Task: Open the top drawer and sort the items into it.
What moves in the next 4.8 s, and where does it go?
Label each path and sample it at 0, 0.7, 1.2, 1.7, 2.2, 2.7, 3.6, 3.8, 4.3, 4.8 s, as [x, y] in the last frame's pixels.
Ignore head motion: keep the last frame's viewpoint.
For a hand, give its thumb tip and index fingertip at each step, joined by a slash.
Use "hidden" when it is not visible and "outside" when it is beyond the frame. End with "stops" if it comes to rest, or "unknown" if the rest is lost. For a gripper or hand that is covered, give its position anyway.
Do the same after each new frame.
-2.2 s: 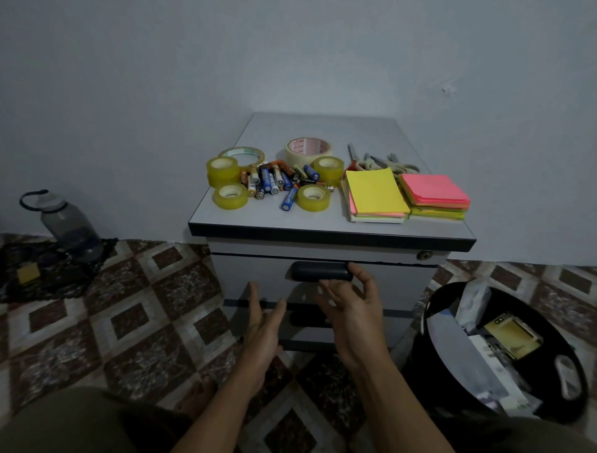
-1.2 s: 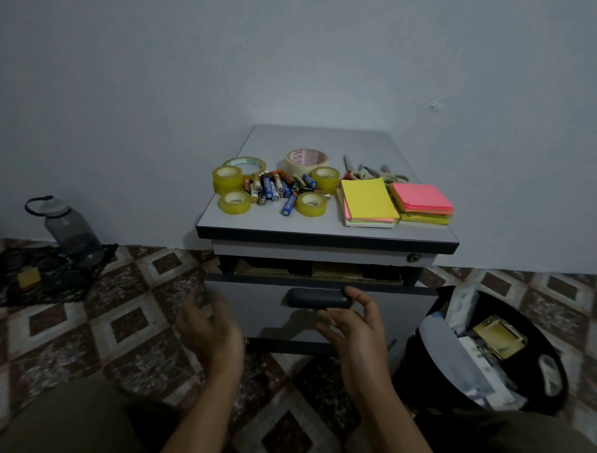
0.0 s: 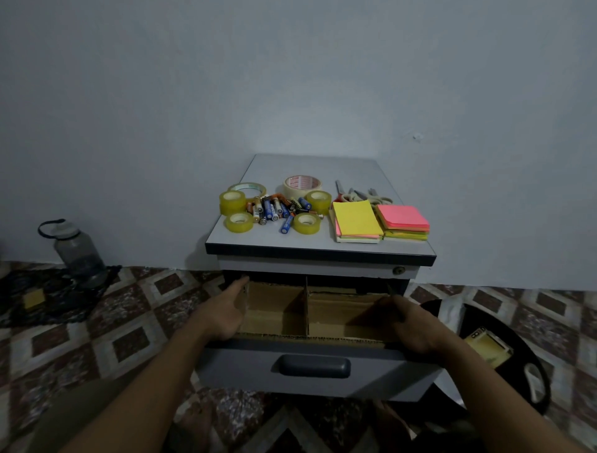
grey drawer with cardboard dividers: [315, 336] [305, 365] [304, 363] [305, 364] [308, 335] stops
small yellow tape roll: [232, 198] [232, 198] [232, 198] [232, 198] [232, 198] [234, 197] [231, 186] [236, 181] [301, 257] [355, 306]
small yellow tape roll: [319, 198] [319, 198] [319, 198] [319, 198] [319, 198] [318, 195] [322, 187] [330, 186] [386, 247] [408, 260]
left hand: [239, 306]/[249, 271] [244, 363]/[249, 316] [234, 318]/[251, 303] [237, 323]/[244, 301] [205, 244]/[211, 239] [247, 200]/[236, 178] [238, 192]/[234, 173] [243, 186]/[240, 166] [311, 265]/[312, 246] [362, 317]/[363, 297]
right hand: [394, 323]/[379, 303] [408, 383]/[390, 365] [395, 337]/[382, 322] [396, 345]/[383, 326] [386, 264]/[378, 263] [325, 193]/[321, 178] [319, 191]/[318, 175] [324, 190]/[325, 172] [377, 252]/[379, 231] [399, 262]/[402, 240]

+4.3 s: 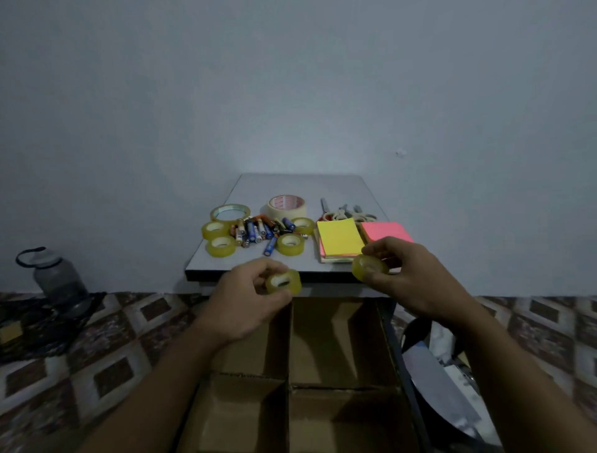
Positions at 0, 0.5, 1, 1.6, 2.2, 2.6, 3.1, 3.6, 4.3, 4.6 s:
small yellow tape roll: [283, 282] [343, 329] [348, 335] [350, 335] hidden hidden hidden [348, 336] stops
small yellow tape roll: [369, 268] [392, 279] [392, 280] [390, 284] [324, 326] [311, 332] stops
left hand: [293, 291]/[293, 270] [351, 340]/[351, 318] [348, 349]/[349, 314] [350, 333]/[349, 309] [259, 327]/[259, 308] [255, 328]/[258, 311] [257, 330]/[261, 316] [230, 260]/[231, 250] [253, 240]/[254, 216] [257, 238]/[258, 218]
right hand: [359, 273]/[361, 251] [383, 282]/[386, 259] [385, 281]/[389, 261] [383, 286]/[387, 263] [320, 329]/[318, 312] [303, 336]/[305, 320] [303, 342]/[303, 319] [304, 263]/[300, 259] [286, 221]/[288, 214] [287, 219]/[291, 217]

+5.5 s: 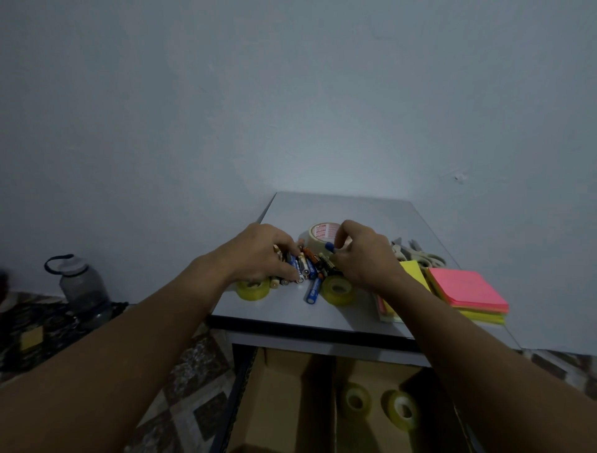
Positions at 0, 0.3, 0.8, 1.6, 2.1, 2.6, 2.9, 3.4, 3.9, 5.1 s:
bunch of blue and dark batteries: [291, 264] [288, 265] [287, 261] [279, 335] outside outside outside outside stops
blue AA battery: [331, 248] [327, 243] [331, 242] [358, 273] [383, 387] [390, 423] [392, 431] outside outside outside
left hand: [300, 275]/[299, 254] [296, 278]/[298, 254] [295, 267]/[296, 246] [289, 359]/[292, 322] outside outside outside outside [231, 397]/[248, 397] [231, 362]/[233, 365]
right hand: [338, 247]/[339, 244] [339, 248]/[326, 252] [335, 249]/[330, 248] [371, 285]/[356, 284] [393, 392]/[380, 384] [391, 431]/[376, 409] [394, 439]/[380, 413] outside/[352, 436] outside outside/[264, 435]

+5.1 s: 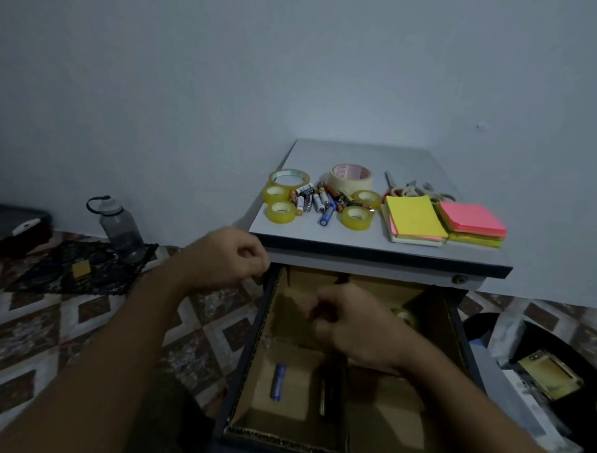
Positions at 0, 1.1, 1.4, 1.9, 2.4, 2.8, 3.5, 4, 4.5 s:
bunch of black and white batteries: [304, 203] [304, 204] [304, 208] [304, 212] [304, 212] [305, 213] [306, 214] [300, 209] [297, 317]
bunch of blue and gold batteries: [327, 214] [332, 210] [330, 211] [329, 215] [330, 217] [332, 218] [329, 218] [334, 212] [356, 227]
left hand: [268, 262]/[269, 265] [306, 214]/[318, 193] [310, 219]/[317, 201] [311, 222]/[313, 207] [313, 222]/[315, 207] [314, 220]/[317, 210] [315, 220]/[316, 210] [305, 217]/[310, 201] [300, 328]/[310, 305]
right hand: [311, 323]/[296, 309] [322, 221]/[324, 196] [326, 221]/[324, 197] [319, 225]/[320, 202] [324, 227]/[318, 204] [338, 230]/[318, 203] [320, 231]/[320, 207] [325, 224]/[328, 198] [345, 243]/[349, 211]

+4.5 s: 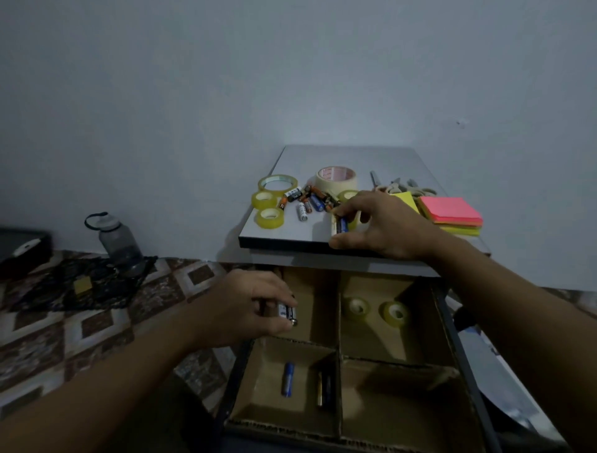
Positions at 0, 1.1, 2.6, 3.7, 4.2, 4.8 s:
bunch of black and white batteries: [287, 313] [308, 393] hidden hidden hidden hidden
bunch of blue and gold batteries: [339, 225] [356, 253] [263, 380] [265, 354] hidden hidden
left hand: [291, 323]/[300, 301] [312, 368]/[307, 366] [246, 318]/[258, 308] [265, 208]/[272, 206] [286, 196]/[293, 194] [314, 216]/[306, 192]
right hand: [328, 240]/[332, 210] [345, 265]/[351, 239] [271, 374]/[274, 368] [350, 213]/[337, 215] [354, 196]/[344, 196] [327, 191]/[323, 180]

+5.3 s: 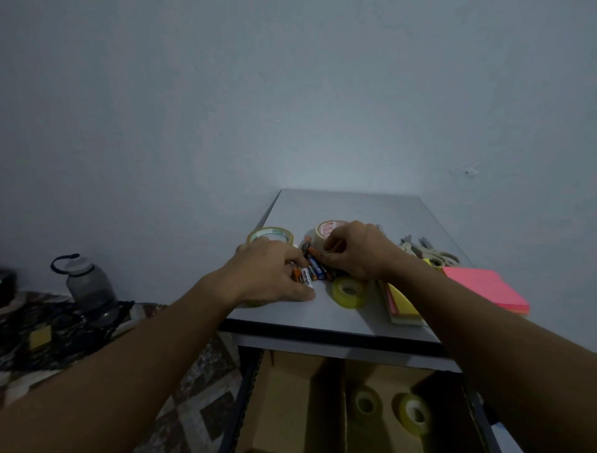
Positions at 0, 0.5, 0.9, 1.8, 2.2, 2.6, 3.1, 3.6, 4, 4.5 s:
bunch of orange and white batteries: [302, 276] [303, 276] [309, 278] [282, 264] [270, 274] [269, 275] [268, 275] [266, 274] [265, 273] [273, 424]
bunch of mixed AA batteries: [326, 262] [328, 263] [328, 262] [316, 261] [306, 268] [298, 277] [301, 276] [304, 270] [305, 252] [334, 274]
left hand: [317, 290]/[310, 264] [318, 294]/[314, 266] [318, 292]/[316, 270] [293, 277]/[290, 255] [281, 285]/[278, 261] [277, 285]/[276, 261] [276, 286]/[276, 263] [273, 283]/[272, 261] [270, 280]/[268, 255] outside/[296, 405]
right hand: [319, 254]/[325, 251] [329, 252]/[327, 248] [333, 252]/[328, 248] [312, 255]/[321, 255] [303, 261]/[308, 253] [293, 282]/[293, 265] [293, 280]/[299, 274] [298, 274]/[307, 274] [301, 255]/[303, 253] [341, 279]/[350, 265]

